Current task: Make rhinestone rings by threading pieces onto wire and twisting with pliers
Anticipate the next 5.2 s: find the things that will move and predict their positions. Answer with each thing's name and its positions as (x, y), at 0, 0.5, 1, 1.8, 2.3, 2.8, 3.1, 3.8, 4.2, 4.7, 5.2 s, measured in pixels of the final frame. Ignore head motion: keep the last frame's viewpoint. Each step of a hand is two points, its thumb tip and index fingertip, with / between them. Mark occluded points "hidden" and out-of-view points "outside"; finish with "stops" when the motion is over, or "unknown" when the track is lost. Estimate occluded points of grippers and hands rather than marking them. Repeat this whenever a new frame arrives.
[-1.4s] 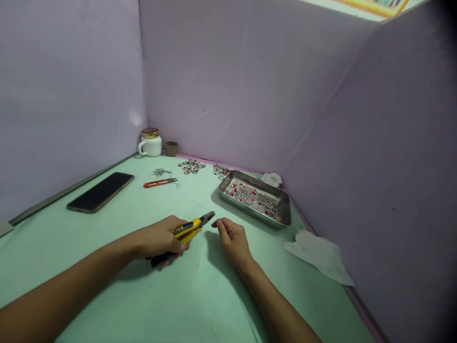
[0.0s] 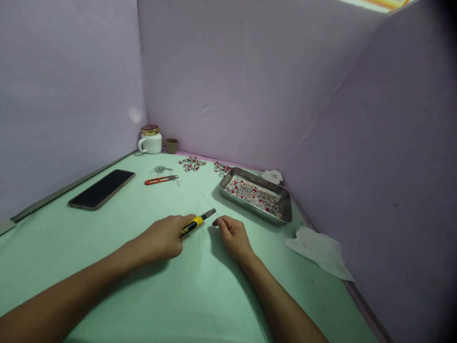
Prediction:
left hand: (180, 239)/(197, 226) (186, 244)/(198, 236) (187, 241)/(195, 237) (196, 247)/(196, 244) (177, 238)/(198, 216) (191, 245)/(192, 243) (184, 240)/(196, 231) (190, 243)/(193, 242) (173, 233)/(198, 210) (191, 244)/(194, 242) (190, 245)/(199, 239)

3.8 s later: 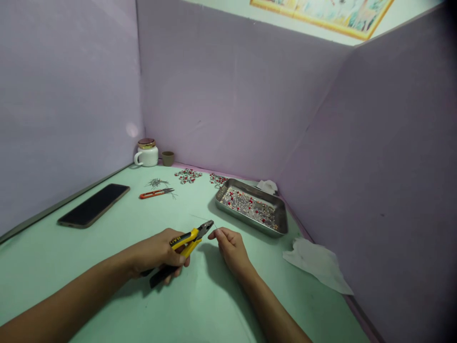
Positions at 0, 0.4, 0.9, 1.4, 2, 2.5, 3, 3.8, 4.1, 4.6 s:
yellow and black pliers: (185, 244) (190, 237) (185, 245) (185, 247) (187, 242) (185, 233) (186, 235) (188, 234) (187, 234) (188, 240)
thin metal wire: (216, 230) (215, 230) (216, 228) (219, 231) (218, 212) (217, 218) (214, 222) (214, 225) stops
left hand: (185, 262)/(188, 261) (168, 251)/(193, 226) (186, 263)/(189, 261) (185, 265)/(194, 257) (188, 259)/(196, 249) (187, 250)/(190, 245) (183, 246)/(199, 228) (173, 250)/(193, 227) (183, 246)/(193, 239) (190, 256)/(194, 247)

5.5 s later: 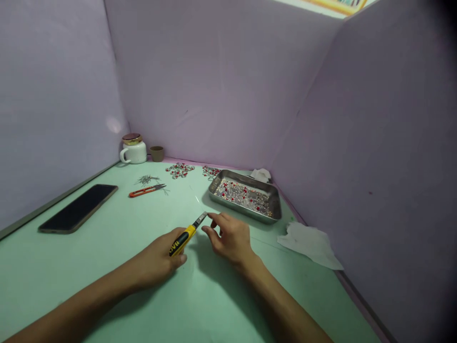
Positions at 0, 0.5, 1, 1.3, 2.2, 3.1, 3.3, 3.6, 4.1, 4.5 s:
left hand: (184, 256)/(189, 247) (185, 258)/(189, 255) (182, 251)/(185, 245) (185, 257)/(188, 253) (181, 256)/(188, 250) (180, 251)/(183, 245) (181, 252)/(183, 249) (179, 253)/(182, 250) (177, 253)/(183, 247) (177, 250)/(186, 238)
right hand: (208, 225)/(206, 217) (214, 220)/(210, 222) (217, 218)/(216, 227) (218, 220)/(216, 228) (218, 223)/(218, 230) (220, 219)/(220, 224) stops

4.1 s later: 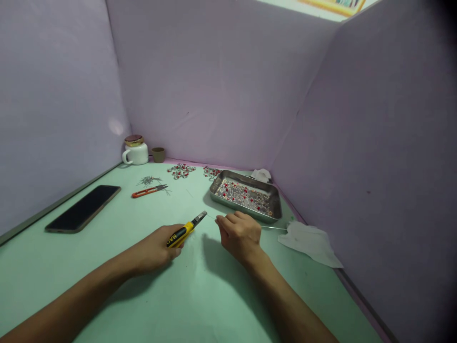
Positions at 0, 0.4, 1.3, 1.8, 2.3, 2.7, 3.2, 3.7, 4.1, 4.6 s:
yellow and black pliers: (182, 233) (183, 233) (185, 232) (187, 236) (186, 238) (186, 240) (185, 241) (185, 238) (181, 224) (180, 223)
left hand: (180, 252)/(185, 246) (180, 249)/(188, 237) (184, 243)/(191, 237) (187, 252)/(192, 246) unknown
right hand: (222, 219)/(220, 224) (220, 219)/(220, 223) (220, 222)/(217, 227) (223, 222)/(217, 216) (218, 223)/(213, 225) (218, 221)/(211, 222) (217, 222)/(211, 221) (216, 222)/(212, 222) (219, 222)/(216, 228) (223, 220)/(218, 225)

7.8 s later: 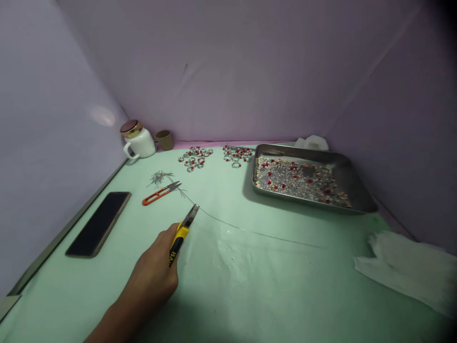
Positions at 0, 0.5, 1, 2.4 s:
yellow and black pliers: (182, 233) (182, 237) (189, 244) (214, 261)
thin metal wire: (236, 227) (233, 227) (257, 227) (252, 242)
left hand: (177, 249)/(183, 226) (179, 252)/(186, 229) (192, 260)/(198, 246) (215, 287)/(218, 284)

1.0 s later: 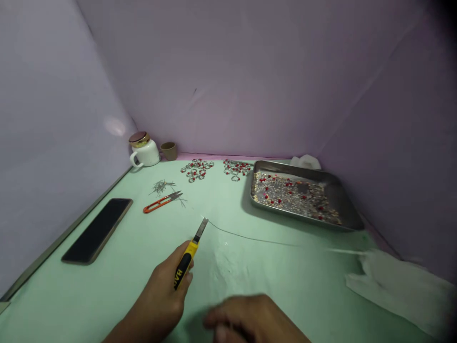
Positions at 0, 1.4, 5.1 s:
yellow and black pliers: (189, 253) (212, 271) (209, 265)
thin metal wire: (253, 239) (249, 253) (239, 244)
left hand: (192, 269)/(197, 256) (213, 297)/(215, 295) (211, 292)/(221, 267)
right hand: (217, 315)/(210, 312) (243, 250)/(248, 254) (236, 245)/(237, 244)

